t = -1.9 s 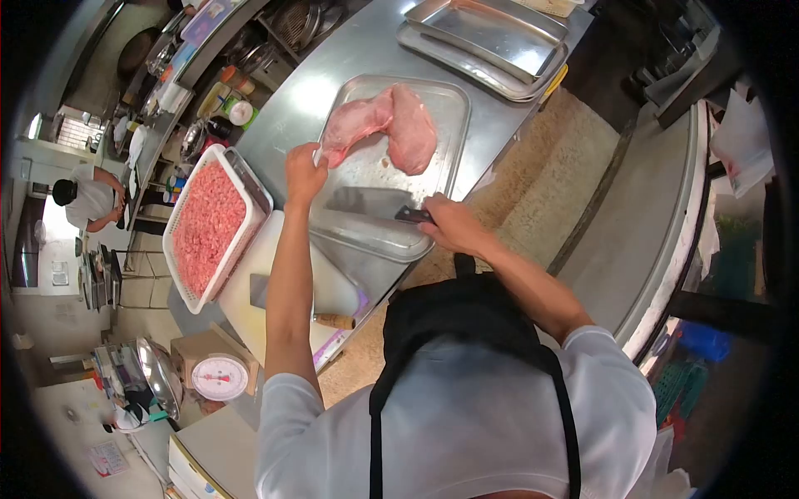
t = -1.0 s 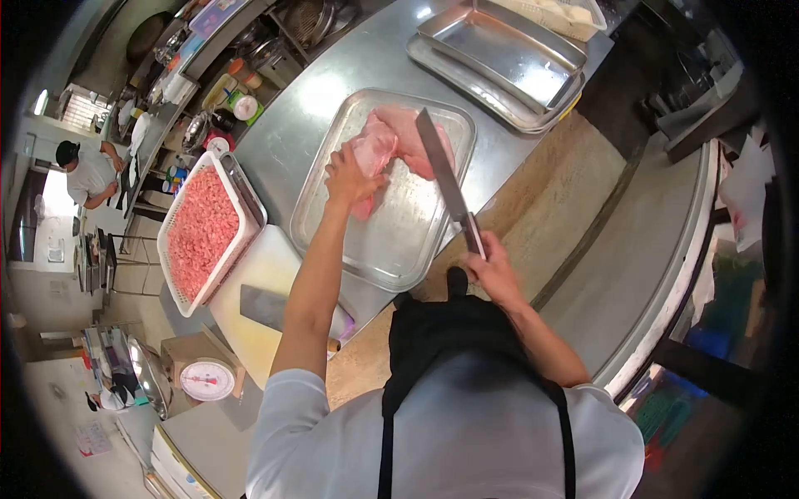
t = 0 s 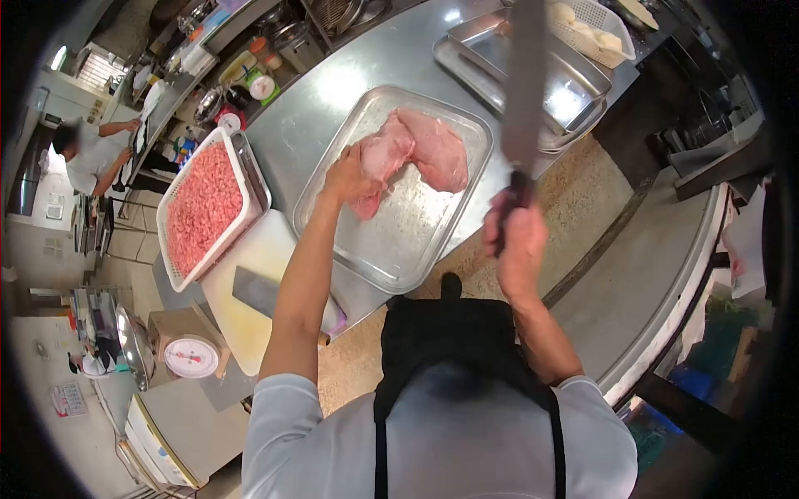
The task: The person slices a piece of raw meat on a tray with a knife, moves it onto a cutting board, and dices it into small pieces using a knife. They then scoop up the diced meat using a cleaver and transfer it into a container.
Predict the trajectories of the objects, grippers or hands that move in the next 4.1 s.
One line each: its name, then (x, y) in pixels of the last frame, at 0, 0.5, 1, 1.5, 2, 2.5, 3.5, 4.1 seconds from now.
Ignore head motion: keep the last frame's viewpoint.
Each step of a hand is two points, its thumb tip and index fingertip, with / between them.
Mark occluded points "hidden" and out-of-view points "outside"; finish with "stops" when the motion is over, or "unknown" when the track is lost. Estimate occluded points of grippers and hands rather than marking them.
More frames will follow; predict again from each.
black-handled kitchen knife: (523, 106) (431, 175) (449, 175) (435, 187) (434, 215) (426, 210) (414, 175) (453, 173)
dark red marbled piece of raw meat: (381, 160) (387, 153) (381, 147) (350, 168) (319, 192) (343, 211) (353, 208) (351, 204)
left hand: (382, 189)/(357, 145) (386, 182)/(365, 137) (372, 179)/(369, 135) (345, 186)/(342, 159) (314, 186)/(323, 184) (330, 207)/(324, 200) (342, 164)/(333, 157) (341, 164)/(335, 158)
right hand: (516, 202)/(493, 207) (436, 220)/(443, 214) (477, 218)/(473, 209) (453, 235)/(453, 233) (457, 262)/(455, 257) (454, 255)/(451, 253) (443, 205)/(444, 197) (477, 210)/(468, 217)

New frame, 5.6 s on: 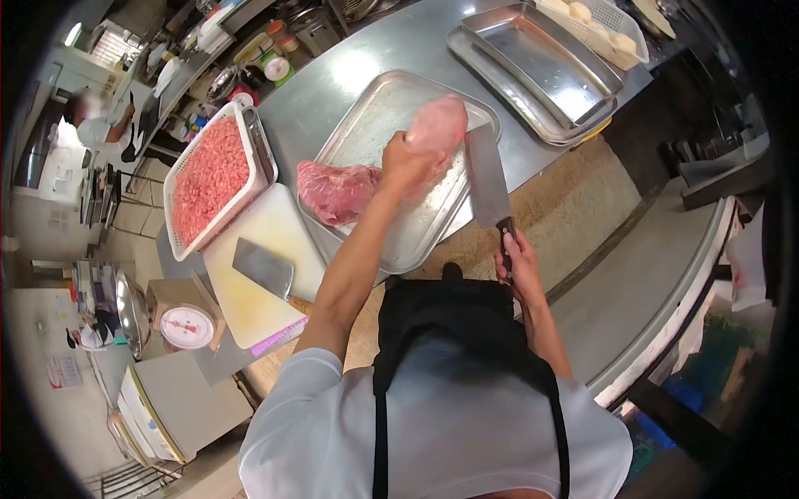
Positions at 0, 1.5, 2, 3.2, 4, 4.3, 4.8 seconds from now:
black-handled kitchen knife: (492, 191) (441, 196) (450, 185) (433, 153) (418, 159) stops
wooden-handled cleaver: (270, 273) (270, 273) (270, 273) (270, 273) (280, 265) (288, 267) (301, 272)
pale pink oblong piece of raw meat: (433, 137) (357, 138) (326, 154) (264, 239) (200, 315) (203, 314) (218, 296)
left hand: (433, 153)/(413, 137) (364, 153)/(351, 136) (323, 156)/(319, 142) (285, 247)/(274, 229) (224, 319)/(222, 302) (226, 320)/(224, 296) (221, 296)/(217, 281)
right hand: (504, 234)/(498, 237) (463, 245)/(455, 244) (467, 238)/(461, 238) (449, 193)/(453, 171) (300, 312)/(296, 296) (304, 309)/(309, 287) (321, 311)/(328, 291)

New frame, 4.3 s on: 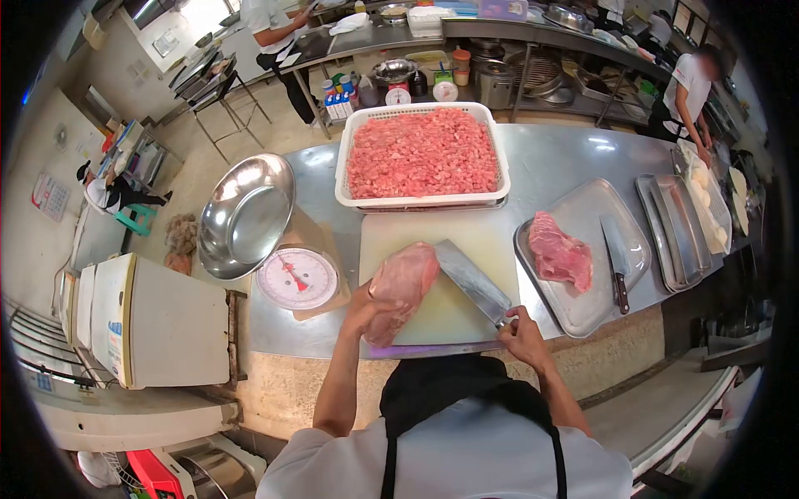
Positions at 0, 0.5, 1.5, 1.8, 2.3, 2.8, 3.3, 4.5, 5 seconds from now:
wooden-handled cleaver: (477, 287) (492, 298) (494, 278) (490, 276) (487, 273) (487, 276) (487, 270) stops
pale pink oblong piece of raw meat: (401, 288) (410, 277) (430, 286) stops
left hand: (401, 306)/(392, 277) (396, 276)/(387, 256) (421, 283)/(413, 262) (423, 284)/(415, 262) (424, 284)/(415, 262) (423, 281)/(413, 262) stops
right hand: (501, 335)/(510, 316) (524, 343)/(528, 328) (499, 328)/(508, 318) (487, 329)/(499, 318) (484, 327)/(497, 316) (498, 327)/(505, 316) (502, 321)/(507, 310) (501, 315)/(505, 306) (504, 314)/(506, 306)

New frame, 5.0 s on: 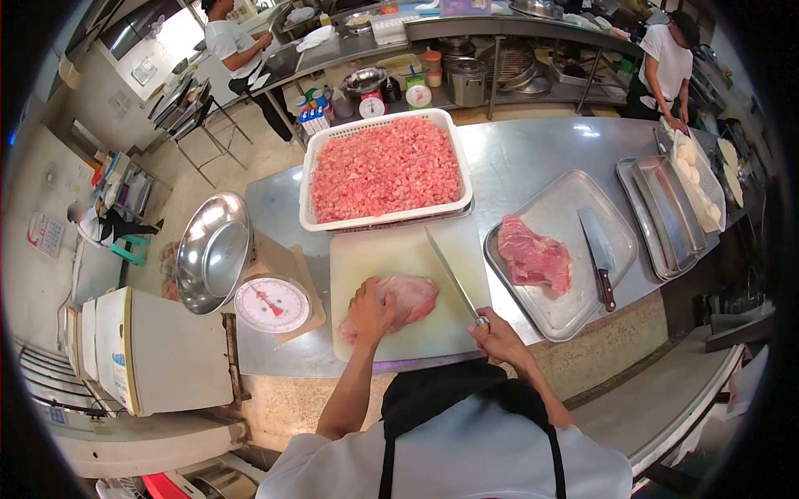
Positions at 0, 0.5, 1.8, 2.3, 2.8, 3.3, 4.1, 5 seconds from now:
wooden-handled cleaver: (456, 278) (456, 279) (447, 295) (425, 271) (436, 293) (427, 284) (433, 304) (443, 321)
pale pink oblong piece of raw meat: (398, 302) (397, 302) (404, 304) (406, 303) (408, 306) (408, 307) (391, 327) (391, 327)
left hand: (390, 294)/(377, 280) (389, 294)/(377, 280) (402, 292)/(400, 280) (401, 291)/(400, 279) (407, 294)/(412, 279) (410, 290)/(412, 277) (435, 294)/(437, 290) (433, 293)/(430, 280)
right hand: (470, 328)/(475, 318) (469, 327)/(475, 317) (471, 336)/(474, 341) (446, 307)/(452, 315) (462, 330)/(468, 332) (442, 314)/(450, 318) (438, 327)/(451, 319) (461, 349)/(465, 341)

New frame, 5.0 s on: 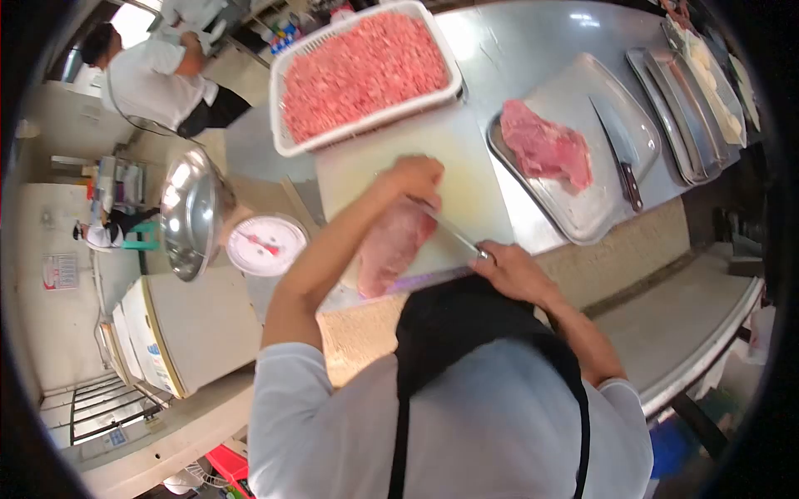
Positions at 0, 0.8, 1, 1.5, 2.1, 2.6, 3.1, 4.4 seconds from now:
wooden-handled cleaver: (449, 228) (442, 222) (431, 219) (428, 218) (437, 229) (432, 223) (420, 220) (418, 229)
left hand: (436, 197)/(430, 183) (422, 161)/(412, 172) (409, 169)/(402, 173) (401, 184)/(399, 176) (420, 159)/(408, 161) (410, 171)/(396, 180) (392, 183)/(387, 178) (395, 178)/(387, 180)
right hand: (473, 261)/(478, 250) (466, 252)/(479, 251) (455, 251)/(468, 245) (452, 250)/(461, 237) (481, 276)/(488, 265) (451, 253)/(463, 248) (446, 251)/(454, 239) (437, 261)/(454, 252)

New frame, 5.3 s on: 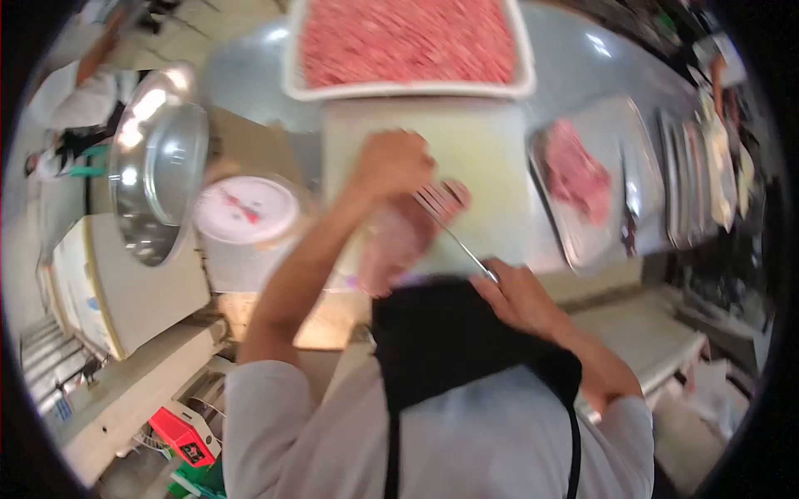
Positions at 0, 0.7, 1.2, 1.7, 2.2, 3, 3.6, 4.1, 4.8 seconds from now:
wooden-handled cleaver: (454, 238) (445, 235) (427, 227) (431, 235) (412, 219) (413, 234) (424, 251) (408, 231) (408, 244)
left hand: (426, 165)/(413, 164) (415, 154)/(400, 152) (402, 162)/(393, 162) (404, 157)/(388, 160) (387, 157)/(377, 156) (385, 163)/(375, 160) (393, 176)/(380, 176) (376, 161)/(366, 161) (373, 172)/(365, 170)
right hand: (477, 282)/(481, 272) (468, 276)/(471, 262) (451, 275)/(463, 262) (456, 281)/(461, 267) (437, 261)/(444, 242) (435, 272)/(446, 265) (449, 296)/(457, 281) (431, 267)/(438, 253) (430, 281)/(438, 265)

